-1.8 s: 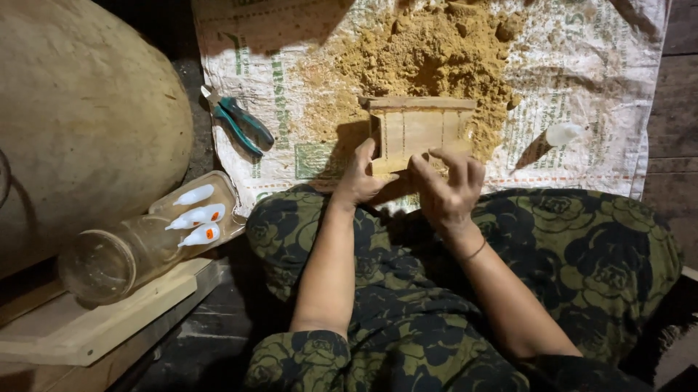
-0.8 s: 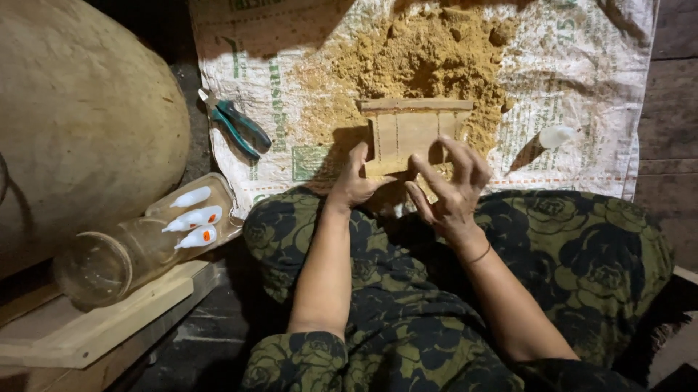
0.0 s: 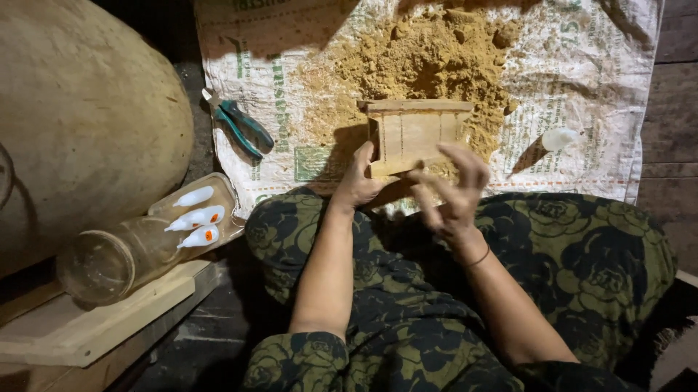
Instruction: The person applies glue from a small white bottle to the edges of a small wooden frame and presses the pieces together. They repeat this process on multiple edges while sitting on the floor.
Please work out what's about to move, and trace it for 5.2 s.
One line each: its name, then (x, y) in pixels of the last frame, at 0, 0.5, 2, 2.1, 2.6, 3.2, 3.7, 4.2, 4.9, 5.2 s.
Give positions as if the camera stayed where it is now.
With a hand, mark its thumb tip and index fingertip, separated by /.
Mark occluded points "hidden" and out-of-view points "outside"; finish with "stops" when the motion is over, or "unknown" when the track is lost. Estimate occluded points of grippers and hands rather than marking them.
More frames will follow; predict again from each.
small white glue bottle: (558, 139) (558, 139) (558, 139) (558, 139) (558, 139) (558, 139) (558, 139) (558, 139) (527, 145) (422, 184)
left hand: (390, 179)/(388, 153) (386, 179)/(373, 158) (398, 175)/(391, 158) (378, 183)/(376, 168) (401, 178)/(392, 159) (400, 175)/(394, 158) (400, 179)/(388, 158) (394, 171)/(384, 148) (407, 171)/(395, 144) (384, 176)/(372, 156)
right hand: (414, 181)/(413, 172) (460, 160)/(467, 153) (404, 183)/(401, 180) (399, 178)/(399, 163) (402, 187)/(401, 176) (397, 191)/(396, 177) (378, 200)/(373, 179) (535, 153)/(576, 153) (517, 138)/(531, 126) (420, 189)/(430, 175)

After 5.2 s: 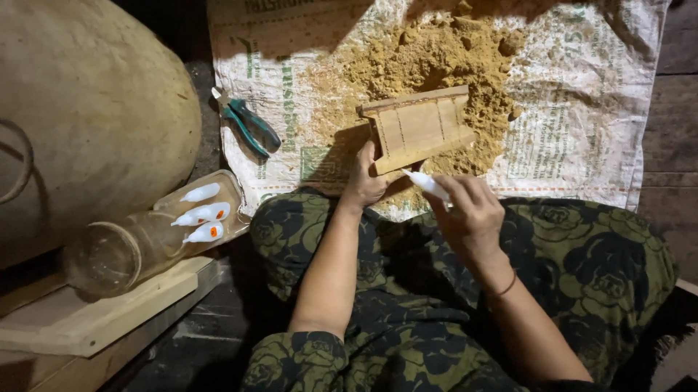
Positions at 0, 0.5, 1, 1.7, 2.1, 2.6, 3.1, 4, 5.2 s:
small white glue bottle: (429, 185) (403, 188) (398, 190) (396, 192) (396, 193) (396, 193) (398, 191) (417, 186) (438, 181)
left hand: (389, 178)/(378, 158) (400, 177)/(396, 151) (393, 180)/(393, 156) (395, 175)/(397, 152) (396, 175)/(388, 156) (405, 169)/(393, 157) (397, 174)/(386, 159) (395, 175)/(387, 160) (412, 173)/(399, 151)
right hand: (426, 191)/(436, 177) (408, 194)/(407, 183) (405, 194)/(401, 188) (405, 198)/(401, 193) (405, 194)/(400, 195) (405, 194)/(400, 196) (406, 194)/(400, 193) (424, 191)/(419, 187) (439, 184)/(440, 178)

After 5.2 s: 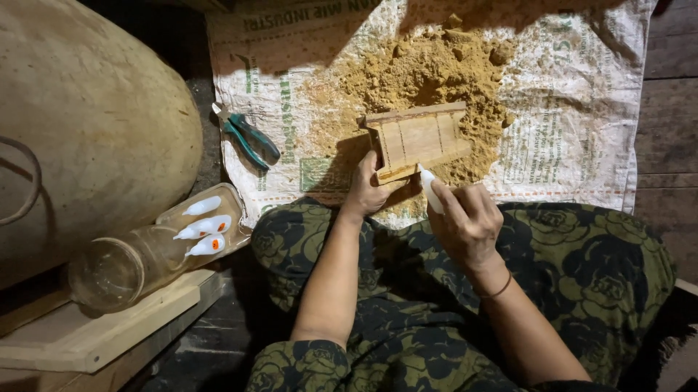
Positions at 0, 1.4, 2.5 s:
small white glue bottle: (432, 189) (448, 183) (469, 174)
right hand: (435, 192)/(434, 186) (455, 186)/(449, 180) (474, 176)/(470, 169)

